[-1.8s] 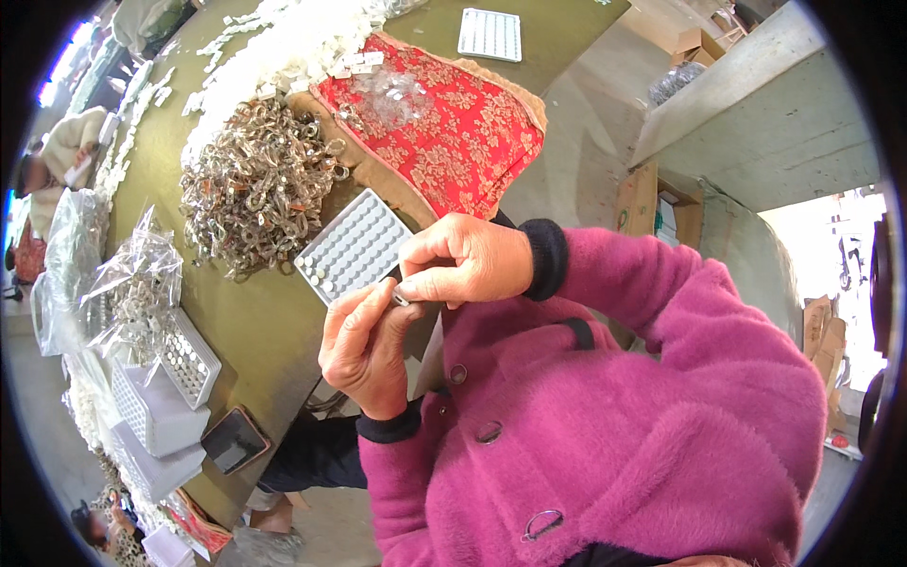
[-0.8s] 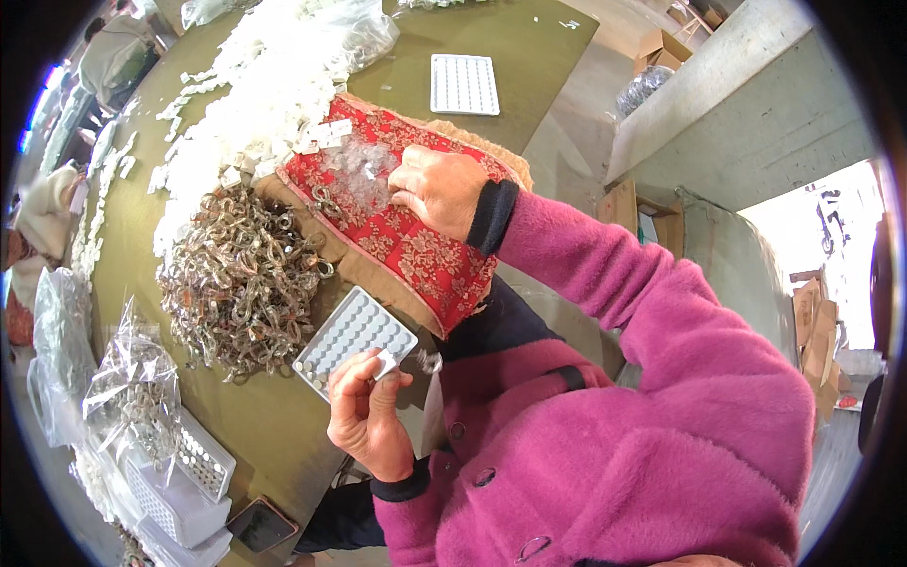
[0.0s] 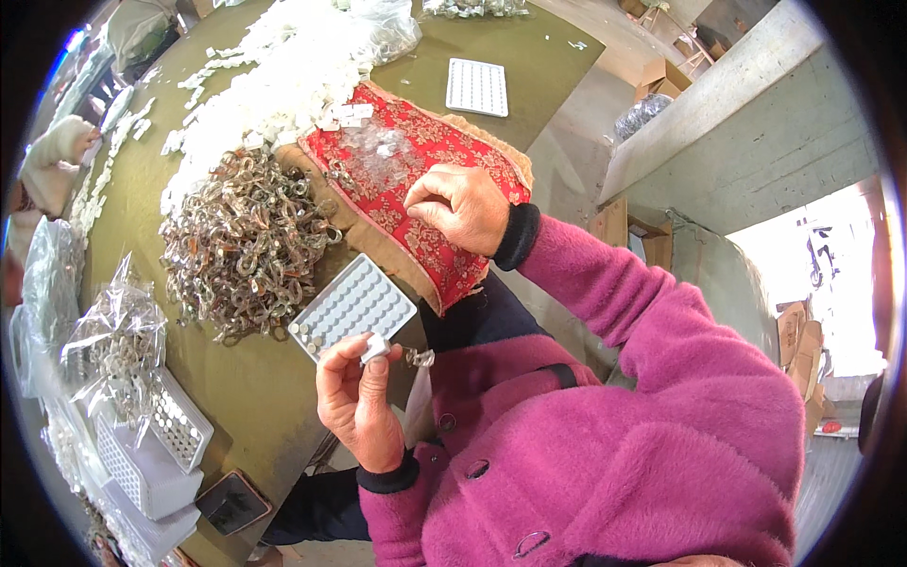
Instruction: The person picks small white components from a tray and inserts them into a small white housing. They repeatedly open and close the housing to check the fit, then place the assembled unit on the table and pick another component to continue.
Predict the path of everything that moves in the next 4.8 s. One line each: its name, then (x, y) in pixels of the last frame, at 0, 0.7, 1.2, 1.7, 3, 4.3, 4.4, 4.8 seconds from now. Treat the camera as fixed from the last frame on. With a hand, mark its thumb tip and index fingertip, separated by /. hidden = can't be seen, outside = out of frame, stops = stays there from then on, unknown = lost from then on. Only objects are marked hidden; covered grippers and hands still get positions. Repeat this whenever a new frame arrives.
metal keychain light with white housing: (385, 350) (383, 367) (378, 383) (381, 390) hidden hidden hidden hidden
left hand: (378, 358)/(358, 345) (368, 371)/(352, 351) (355, 388)/(349, 356) (369, 390)/(361, 369) (188, 335)/(175, 318) (335, 445)/(312, 453) (337, 445)/(315, 454) (348, 427)/(326, 430)
right hand: (412, 214)/(414, 209) (395, 292)/(382, 289) (392, 363)/(382, 354) (398, 378)/(384, 366) (373, 402)/(366, 392) (346, 443)/(309, 433) (350, 445)/(313, 433) (361, 420)/(356, 412)

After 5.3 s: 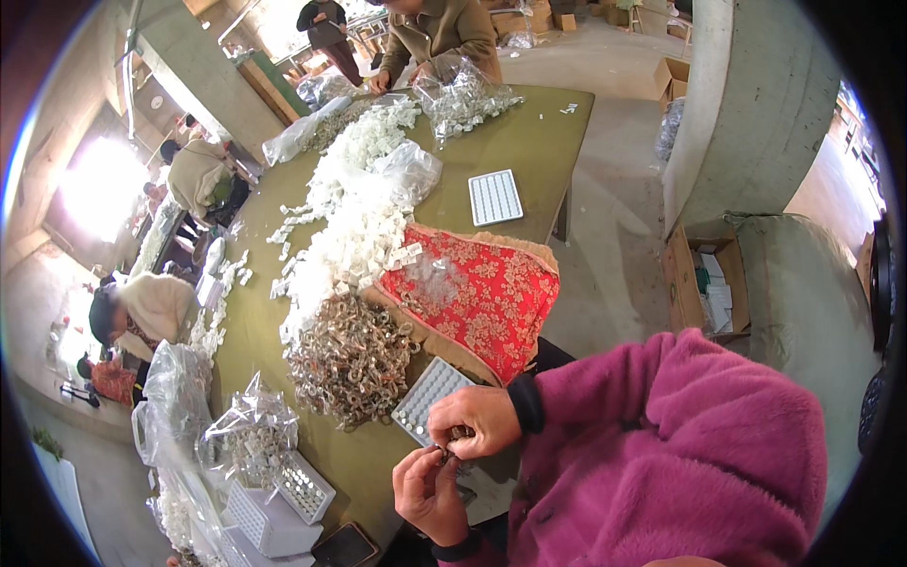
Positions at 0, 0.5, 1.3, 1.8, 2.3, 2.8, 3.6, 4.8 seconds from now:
metal keychain clasp with LED: (451, 444) (456, 424) (477, 446) (465, 357) (472, 329) (467, 320) (444, 450) (441, 462)
small white hinged plastic housing: hidden hidden hidden hidden hidden (449, 343) (434, 460) (431, 467)
left hand: (454, 460)/(439, 457) (457, 440)/(442, 439) (487, 456)/(469, 454) (469, 372)/(451, 351) (416, 245)/(416, 238) (455, 340)/(440, 327) (453, 453)/(426, 443) (447, 464)/(430, 448)
right hand: (453, 448)/(448, 444) (459, 424)/(457, 418) (488, 445)/(475, 442) (479, 359)/(471, 347) (486, 327)/(478, 322) (479, 320)/(474, 315) (454, 448)/(438, 445) (457, 459)/(439, 454)

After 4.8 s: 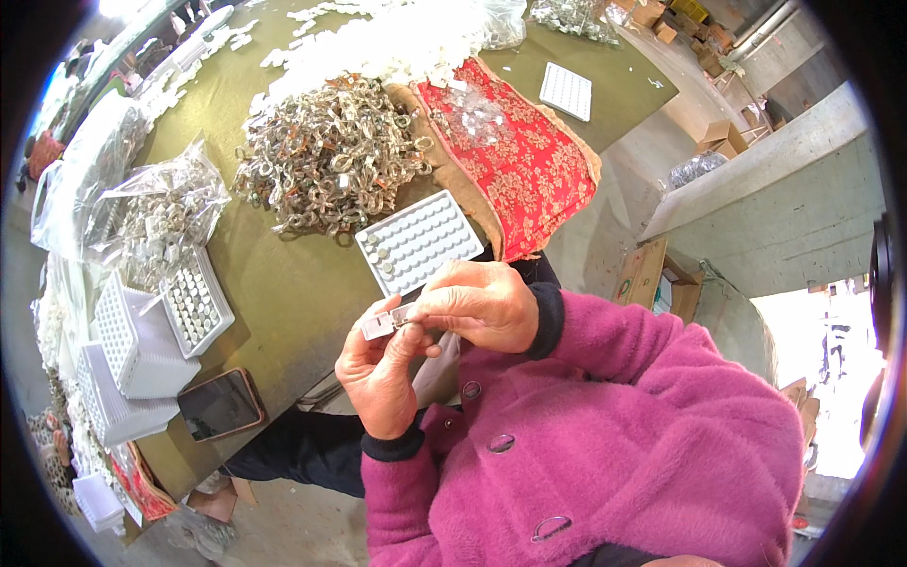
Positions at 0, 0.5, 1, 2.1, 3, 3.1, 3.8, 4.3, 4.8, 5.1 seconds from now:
metal keychain clasp with LED: (407, 320) (410, 329) (425, 323) (425, 331) (434, 323) stops
small white hinged plastic housing: (385, 323) (386, 334) (396, 339) (390, 323) (392, 340) (394, 340) (396, 339) (407, 340) (409, 339) (424, 338)
left hand: (409, 326)/(392, 298) (412, 332)/(389, 304) (417, 336)/(391, 317) (412, 331)/(403, 313) (417, 336)/(390, 318) (417, 336)/(393, 318) (423, 336)/(395, 321) (430, 335)/(404, 322) (431, 333)/(404, 319) (430, 332)/(417, 322)
right hand: (431, 324)/(418, 307) (436, 334)/(421, 323) (441, 313)/(438, 308) (436, 328)/(423, 316) (445, 317)/(445, 311) (445, 317)/(443, 310) (440, 319)/(438, 312) (444, 330)/(442, 323) (448, 314)/(443, 306) (448, 320)/(444, 306)

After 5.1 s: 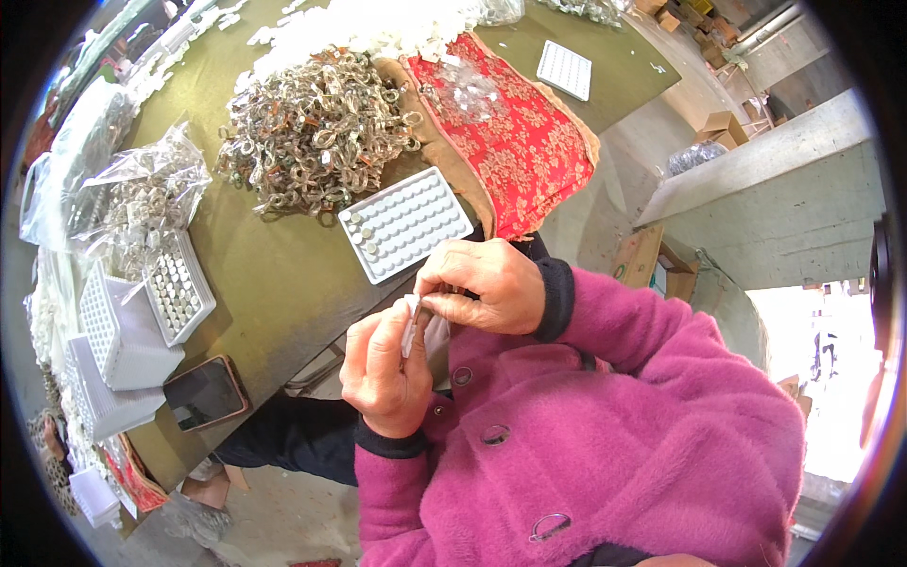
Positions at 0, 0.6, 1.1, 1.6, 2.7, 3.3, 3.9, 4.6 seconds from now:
metal keychain clasp with LED: (425, 312) (425, 320) (429, 318) (428, 313) (417, 295) (410, 269) (413, 288) (406, 283)
small white hinged plastic housing: (410, 323) (400, 340) (382, 316) (385, 301) (371, 303) (393, 283) (396, 280) (375, 275)
left hand: (416, 317)/(402, 307) (425, 325)/(395, 317) (402, 316)/(388, 298) (383, 308)/(390, 290) (385, 307)/(379, 284) (413, 293)/(395, 271) (426, 307)/(414, 277) (390, 294)/(387, 268)
right hand: (435, 304)/(430, 290) (428, 310)/(426, 312) (423, 307)/(429, 310) (417, 300)/(423, 293) (390, 235)/(389, 222) (415, 287)/(421, 288) (434, 298)/(419, 279) (410, 240)/(411, 231)

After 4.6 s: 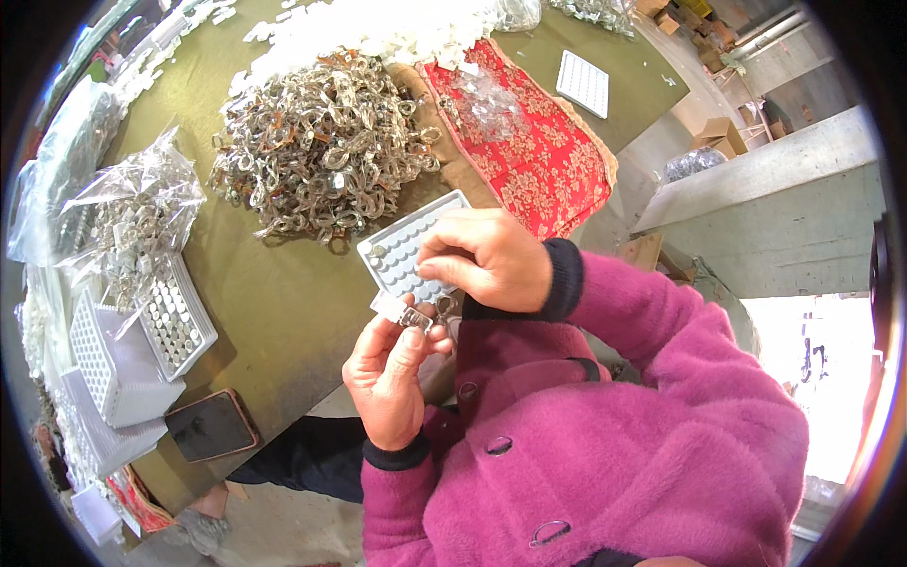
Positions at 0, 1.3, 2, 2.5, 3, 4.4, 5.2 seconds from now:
metal keychain clasp with LED: (425, 316) (462, 356) (454, 343) (473, 324) (491, 315) (487, 291) (424, 346)
small white hinged plastic housing: (393, 308) (423, 351) (436, 346) (453, 318) hidden (455, 279) (414, 323)
left hand: (410, 329)/(404, 299) (459, 359)/(433, 335) (438, 355)/(421, 327) (454, 330)/(444, 305) (474, 317)/(462, 290) (457, 283)/(430, 267) (393, 334)/(394, 307)
right hand: (431, 272)/(431, 262) (456, 351)/(454, 362) (457, 331)/(452, 352) (464, 320)/(473, 326) (481, 311)/(478, 315) (474, 217)/(475, 209) (436, 317)/(437, 304)

